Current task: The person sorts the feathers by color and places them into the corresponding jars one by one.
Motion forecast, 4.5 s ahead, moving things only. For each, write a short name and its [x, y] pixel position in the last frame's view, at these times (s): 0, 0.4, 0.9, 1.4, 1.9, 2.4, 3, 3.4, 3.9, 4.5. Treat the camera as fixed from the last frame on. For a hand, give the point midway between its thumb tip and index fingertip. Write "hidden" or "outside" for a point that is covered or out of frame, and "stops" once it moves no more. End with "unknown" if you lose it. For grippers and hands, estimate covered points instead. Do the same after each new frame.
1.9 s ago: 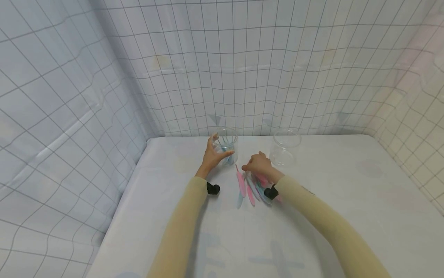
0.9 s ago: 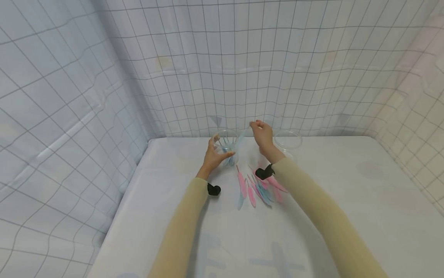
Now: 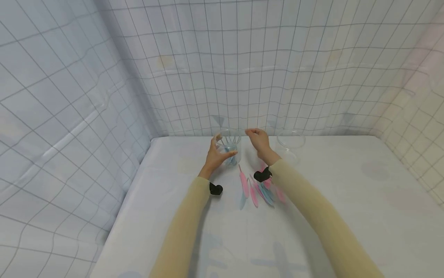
light blue feather: [243, 199] [243, 199] [243, 199] [243, 199] hidden hidden [252, 181] [246, 147] [240, 134] [234, 152]
right hand: [239, 132] [241, 154] [243, 174] [243, 183] [242, 184] [240, 183] [242, 161] [245, 132] [243, 122] [245, 143]

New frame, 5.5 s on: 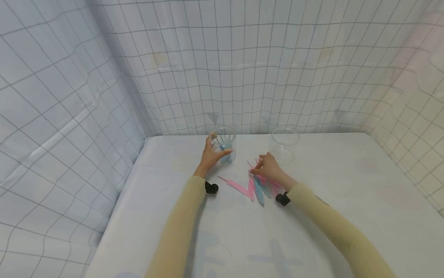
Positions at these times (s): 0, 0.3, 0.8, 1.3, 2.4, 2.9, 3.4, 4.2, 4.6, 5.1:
light blue feather: [259, 192] [259, 192] [262, 191] [262, 188] [255, 173] [244, 139] [232, 127] [227, 148] hidden hidden
right hand: [246, 172] [246, 175] [245, 175] [245, 170] [243, 154] [240, 121] [236, 111] [236, 133] [239, 154] [242, 170]

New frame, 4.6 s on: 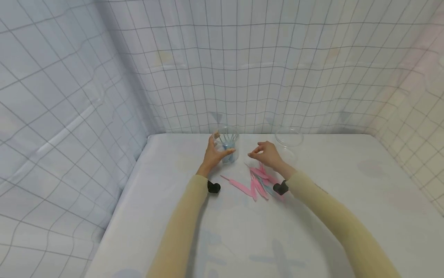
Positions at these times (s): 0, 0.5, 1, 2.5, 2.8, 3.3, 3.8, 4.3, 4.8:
light blue feather: [267, 188] [267, 188] [269, 189] [248, 146] [240, 128] [234, 132] [230, 149] hidden hidden
right hand: [243, 155] [246, 171] [247, 176] [243, 128] [243, 114] [236, 118] [241, 150] [248, 171] [251, 175]

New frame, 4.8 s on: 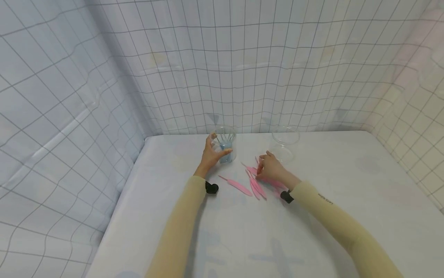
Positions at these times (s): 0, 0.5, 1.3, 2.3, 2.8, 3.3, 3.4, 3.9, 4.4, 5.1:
light blue feather: hidden hidden hidden [238, 135] [230, 142] [226, 150] hidden hidden hidden hidden
right hand: [250, 176] [252, 178] [254, 181] [237, 126] [225, 125] [244, 120] [249, 118] [279, 120] [280, 133] [279, 138]

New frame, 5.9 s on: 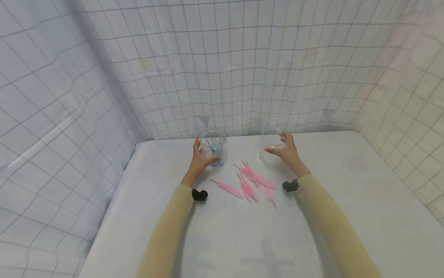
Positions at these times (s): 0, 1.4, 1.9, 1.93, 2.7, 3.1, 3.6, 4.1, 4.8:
pink feather: [228, 188] [227, 188] [227, 187] [226, 186] [250, 132] [261, 132] [270, 155] stops
left hand: [201, 146] [203, 180] [201, 179] [201, 178] [223, 128] [237, 125] [235, 132] [234, 158] [231, 170]

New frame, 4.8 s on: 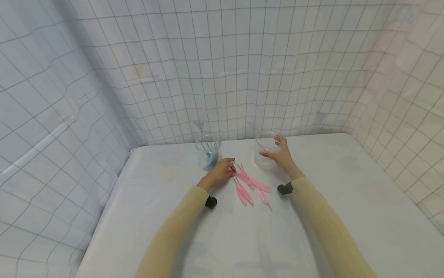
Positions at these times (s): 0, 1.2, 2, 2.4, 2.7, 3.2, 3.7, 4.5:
pink feather: [243, 177] [251, 155] [264, 140] [265, 152] [265, 152] hidden hidden hidden
left hand: [228, 173] [234, 150] [246, 133] [246, 137] [240, 143] [237, 165] [238, 175] [235, 177]

